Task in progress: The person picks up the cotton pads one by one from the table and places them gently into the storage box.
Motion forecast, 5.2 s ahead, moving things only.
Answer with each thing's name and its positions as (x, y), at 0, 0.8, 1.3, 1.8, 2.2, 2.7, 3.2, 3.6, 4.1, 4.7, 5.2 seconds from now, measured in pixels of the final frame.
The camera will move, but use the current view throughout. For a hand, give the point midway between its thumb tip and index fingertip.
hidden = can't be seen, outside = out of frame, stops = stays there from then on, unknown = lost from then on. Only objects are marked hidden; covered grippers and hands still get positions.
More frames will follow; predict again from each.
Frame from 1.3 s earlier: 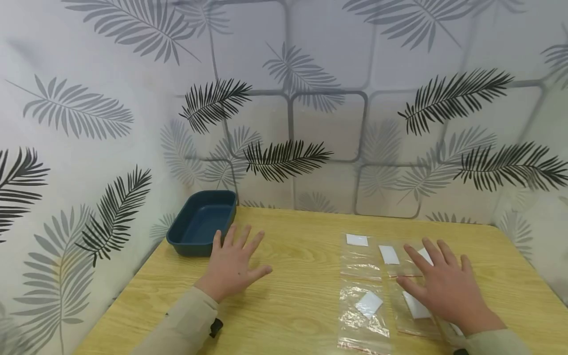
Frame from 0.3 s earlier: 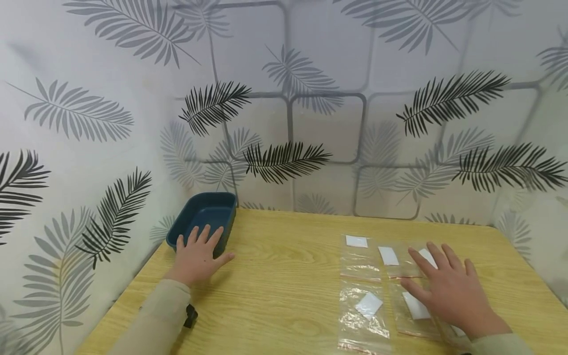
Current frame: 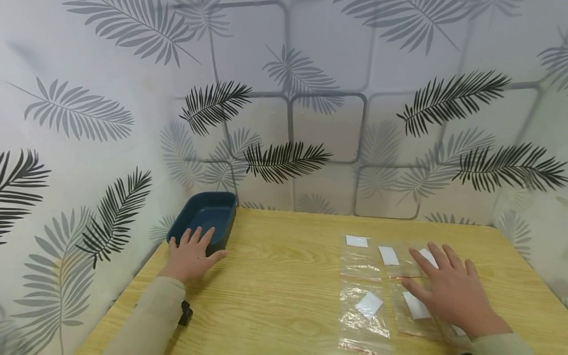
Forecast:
dark blue storage box: (202, 224) (203, 224) (211, 228) (226, 234) (242, 239) (268, 247) (292, 258) (300, 263) stops
left hand: (227, 235) (219, 245) (231, 253) (246, 259) (259, 266) (282, 277) (306, 293) (316, 298) (288, 239) (277, 238) (277, 240)

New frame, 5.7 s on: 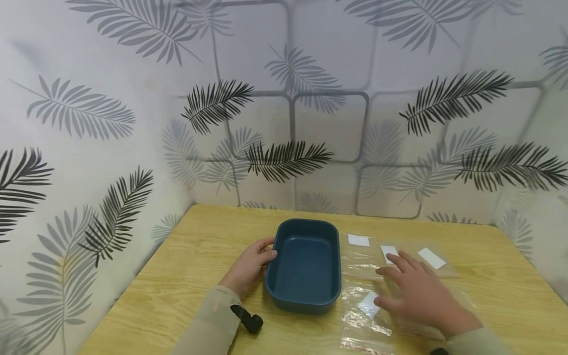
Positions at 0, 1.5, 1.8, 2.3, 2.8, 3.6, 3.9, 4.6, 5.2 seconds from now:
cotton pad in clear zip bag: (367, 313) (368, 312) (367, 313) (365, 309) (370, 294) (321, 254) (312, 246) (308, 274) (308, 274)
right hand: (369, 277) (364, 291) (365, 296) (364, 293) (368, 281) (325, 242) (316, 236) (320, 235) (342, 231)

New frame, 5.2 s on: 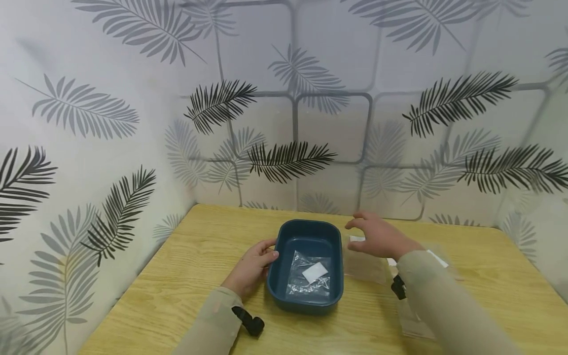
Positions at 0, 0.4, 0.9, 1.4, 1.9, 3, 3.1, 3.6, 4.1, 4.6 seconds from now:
right hand: (344, 232) (353, 235) (360, 237) (359, 240) (359, 243) (362, 250) (361, 250) (359, 253) (361, 254) (363, 238)

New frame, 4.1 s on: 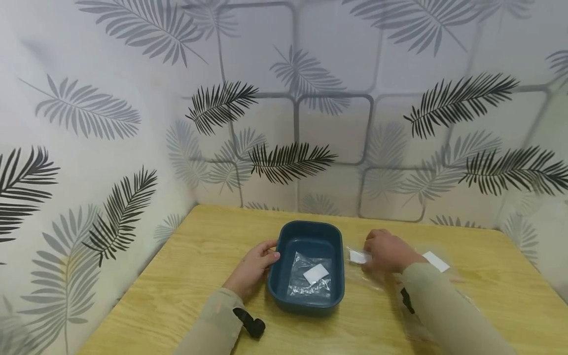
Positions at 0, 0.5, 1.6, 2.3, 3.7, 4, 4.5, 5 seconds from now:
cotton pad in clear zip bag: (360, 265) (366, 248) (339, 235) (313, 246) (309, 269) stops
right hand: (362, 255) (364, 239) (339, 225) (314, 234) (352, 234) (365, 236) (383, 247) (383, 254)

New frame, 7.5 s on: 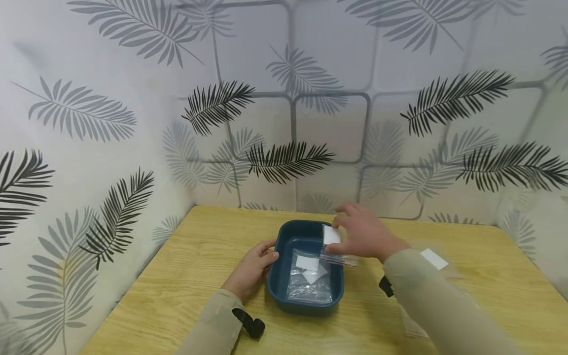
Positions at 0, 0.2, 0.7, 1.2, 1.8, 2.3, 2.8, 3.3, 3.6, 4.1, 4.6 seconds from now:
cotton pad in clear zip bag: (334, 240) (325, 240) (311, 244) (308, 262) stops
cotton pad in clear zip bag: (420, 309) (420, 309) (420, 309) (420, 309) (420, 309) (420, 309) (420, 309) (420, 309) (420, 308) (414, 299) (388, 283)
right hand: (327, 236) (319, 235) (307, 235) (316, 236) (337, 241) (366, 259) (400, 285) (410, 298) (408, 298) (403, 291) (380, 273)

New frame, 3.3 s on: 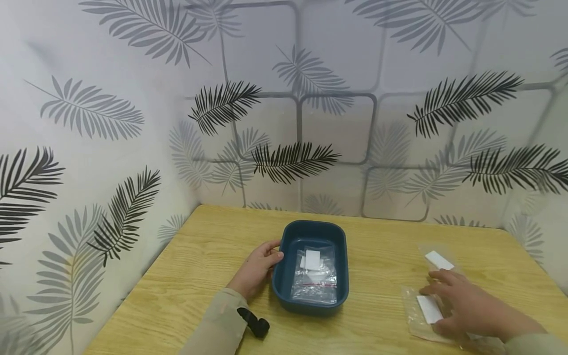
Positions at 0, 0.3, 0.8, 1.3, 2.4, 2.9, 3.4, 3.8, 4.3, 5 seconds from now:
cotton pad in clear zip bag: (430, 310) (428, 309) (422, 301) (396, 284) (333, 255) (322, 251) (318, 263) stops
right hand: (415, 300) (413, 300) (408, 293) (386, 274) (334, 247) (323, 242) (320, 239) (328, 241) (348, 240) (396, 239)

